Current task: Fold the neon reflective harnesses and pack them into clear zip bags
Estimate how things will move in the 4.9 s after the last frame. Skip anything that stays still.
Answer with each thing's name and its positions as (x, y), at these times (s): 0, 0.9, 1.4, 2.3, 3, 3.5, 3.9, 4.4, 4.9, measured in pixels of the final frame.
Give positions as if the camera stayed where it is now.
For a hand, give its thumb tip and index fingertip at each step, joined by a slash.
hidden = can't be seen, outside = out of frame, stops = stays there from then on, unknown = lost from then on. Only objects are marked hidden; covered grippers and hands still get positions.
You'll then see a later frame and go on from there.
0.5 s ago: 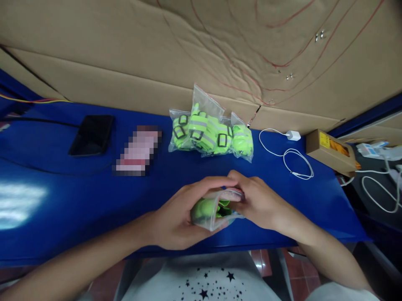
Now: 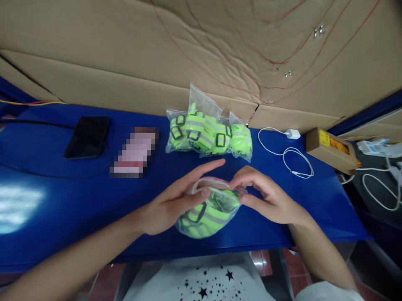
clear zip bag: (207, 209) (211, 202) (210, 205) (212, 207) (214, 215) (213, 224) (209, 241) (208, 245) (208, 236)
neon reflective harness: (207, 213) (210, 207) (209, 209) (211, 212) (214, 219) (213, 227) (207, 244) (206, 247) (206, 238)
left hand: (215, 191)/(225, 165) (212, 175)/(222, 176) (209, 168)/(218, 174) (215, 177)/(222, 179) (224, 202)/(226, 172) (225, 215)/(224, 172) (221, 238)/(230, 182) (220, 238)/(233, 187) (218, 231)/(236, 191)
right hand: (237, 201)/(230, 183) (245, 189)/(245, 186) (244, 184)/(248, 187) (233, 188)/(236, 187) (231, 192)/(232, 192) (227, 193)/(228, 194) (229, 203)/(224, 199) (228, 213)/(223, 203) (229, 197)/(224, 198)

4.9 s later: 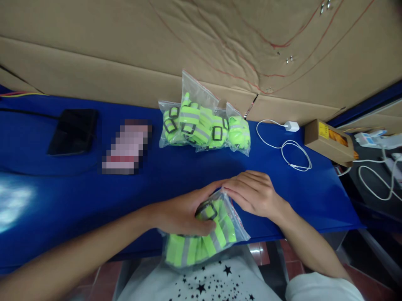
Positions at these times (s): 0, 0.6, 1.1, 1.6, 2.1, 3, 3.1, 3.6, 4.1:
clear zip bag: (205, 232) (201, 218) (200, 216) (199, 220) (197, 220) (200, 213) (198, 196) (197, 169) (233, 116)
neon reflective harness: (202, 234) (199, 221) (198, 221) (197, 223) (196, 223) (200, 216) (198, 200) (197, 173) (233, 118)
large clear zip bag: (198, 106) (198, 106) (198, 106) (198, 106) (198, 106) (198, 106) (198, 106) (198, 106) (196, 118)
right hand: (226, 192)/(221, 193) (221, 197)/(228, 196) (222, 183)/(224, 186) (220, 189)/(225, 193) (217, 192)/(221, 193) (216, 186)/(215, 181) (218, 186)/(213, 176) (205, 193)/(206, 162) (249, 108)/(237, 119)

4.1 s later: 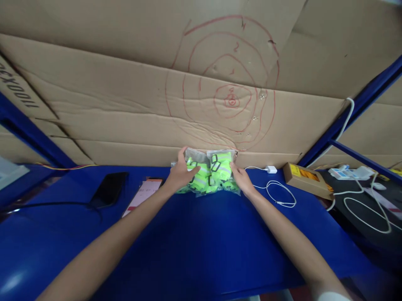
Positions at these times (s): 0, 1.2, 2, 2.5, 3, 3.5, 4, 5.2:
large clear zip bag: (197, 171) (199, 214) (204, 211) (204, 205) (222, 195) (255, 185) hidden (245, 167)
neon reflective harness: (197, 177) (197, 211) (203, 214) (212, 212) (228, 199) (243, 197) (245, 187) (245, 187)
clear zip bag: (180, 176) (180, 176) (180, 176) (180, 176) (180, 176) (180, 176) (180, 176) (200, 195)
neon reflective harness: (181, 177) (181, 177) (181, 177) (181, 177) (181, 177) (181, 177) (181, 177) (204, 196)
left hand: (200, 166)/(187, 147) (214, 227)/(210, 230) (205, 210)/(202, 218) (187, 194)/(185, 203) (204, 209)/(204, 206) (203, 214)/(206, 206) (207, 217)/(212, 216) (208, 230)/(215, 225)
right hand: (230, 162)/(226, 169) (212, 218)/(215, 226) (215, 219)/(222, 223) (227, 195)/(224, 201) (235, 185)/(234, 185) (266, 152)/(269, 155) unknown

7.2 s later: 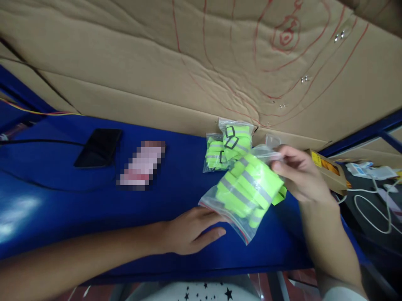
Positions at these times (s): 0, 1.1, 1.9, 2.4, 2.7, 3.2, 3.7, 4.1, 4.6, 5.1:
clear zip bag: (237, 139) (237, 139) (237, 139) (229, 168) (226, 174) (225, 169) (227, 168) (225, 173) (235, 165) (326, 117)
neon reflective harness: (237, 140) (237, 140) (237, 140) (231, 168) (228, 167) (228, 163) (230, 163) (229, 168) (236, 167) (247, 187)
clear zip bag: (242, 192) hidden (305, 181) stops
neon reflective harness: (247, 188) (254, 225) stops
left hand: (222, 235)/(234, 232) (222, 235)/(227, 237) (212, 223)/(216, 231) (212, 189)/(209, 180) (216, 192)/(215, 193) (215, 190)/(211, 195) (217, 190)/(213, 195) (212, 189)/(216, 195) (214, 190)/(217, 194) (221, 257)/(239, 239)

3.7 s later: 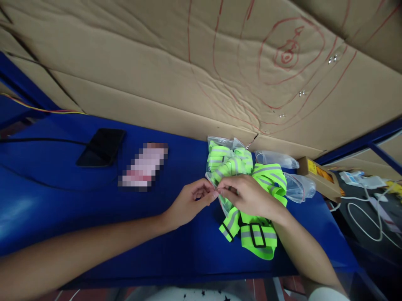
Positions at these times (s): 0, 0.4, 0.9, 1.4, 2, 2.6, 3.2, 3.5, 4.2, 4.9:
clear zip bag: (230, 171) (229, 176) (241, 168) (325, 129) (286, 155) stops
neon reflective harness: (232, 166) (232, 171) (241, 170) (251, 190) (251, 190) (251, 190) (248, 194) (245, 192) (259, 192) (273, 193)
neon reflective harness: (271, 179) (271, 179) (271, 179) (271, 179) (271, 179) (271, 179) (271, 179) (271, 179) (290, 176) (302, 179)
neon reflective harness: (251, 231) (251, 231) (251, 231) (251, 231) (251, 231) (251, 231) (257, 232) (269, 234) (290, 218) (301, 218)
clear zip bag: (218, 153) (218, 153) (218, 153) (218, 153) (218, 153) (218, 153) (218, 153) (218, 153) (222, 156) (219, 183)
neon reflective harness: (218, 155) (218, 155) (218, 155) (218, 155) (218, 155) (218, 155) (218, 155) (218, 155) (220, 157) (215, 182)
left hand: (220, 192)/(215, 197) (215, 191)/(218, 198) (216, 192)/(218, 197) (220, 260)/(238, 242) (223, 250)/(248, 226) (224, 247)/(245, 226) (225, 250)/(246, 229) (239, 249)/(260, 234) (218, 167)/(224, 155) (198, 170)/(204, 169)
right hand: (221, 192)/(221, 198) (237, 176)/(238, 179) (260, 152)/(261, 152) (380, 101)/(371, 102) (299, 151)/(300, 148) (302, 187)/(303, 179) (267, 157)/(266, 153) (289, 190)/(280, 168) (262, 205)/(255, 187) (242, 187)/(237, 190)

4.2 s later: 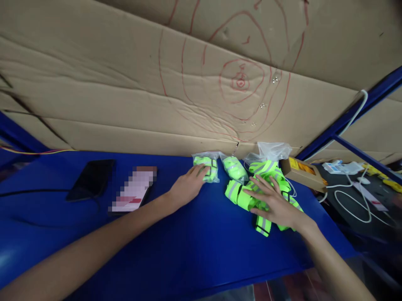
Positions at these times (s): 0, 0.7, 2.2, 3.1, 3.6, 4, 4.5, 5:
neon reflective harness: (276, 213) (286, 211) stops
clear zip bag: (206, 167) (204, 193) (200, 201) (250, 167) (266, 155) (274, 155) stops
neon reflective harness: (206, 168) (202, 193) (209, 197) (250, 205) (250, 216) (255, 212) (249, 191) (249, 191)
small zip bag with neon harness: (233, 167) (233, 167) (233, 167) (233, 167) (236, 166) (219, 168) (202, 182) (215, 209)
left hand: (205, 178)/(209, 166) (185, 184)/(192, 182) (176, 190)/(174, 195) (235, 246)/(249, 224) (228, 173)/(243, 167) (206, 173)/(210, 165) (190, 203)/(208, 199) (216, 273)/(219, 271)
right hand: (251, 206)/(241, 190) (226, 192)/(224, 196) (235, 188)/(231, 189) unknown

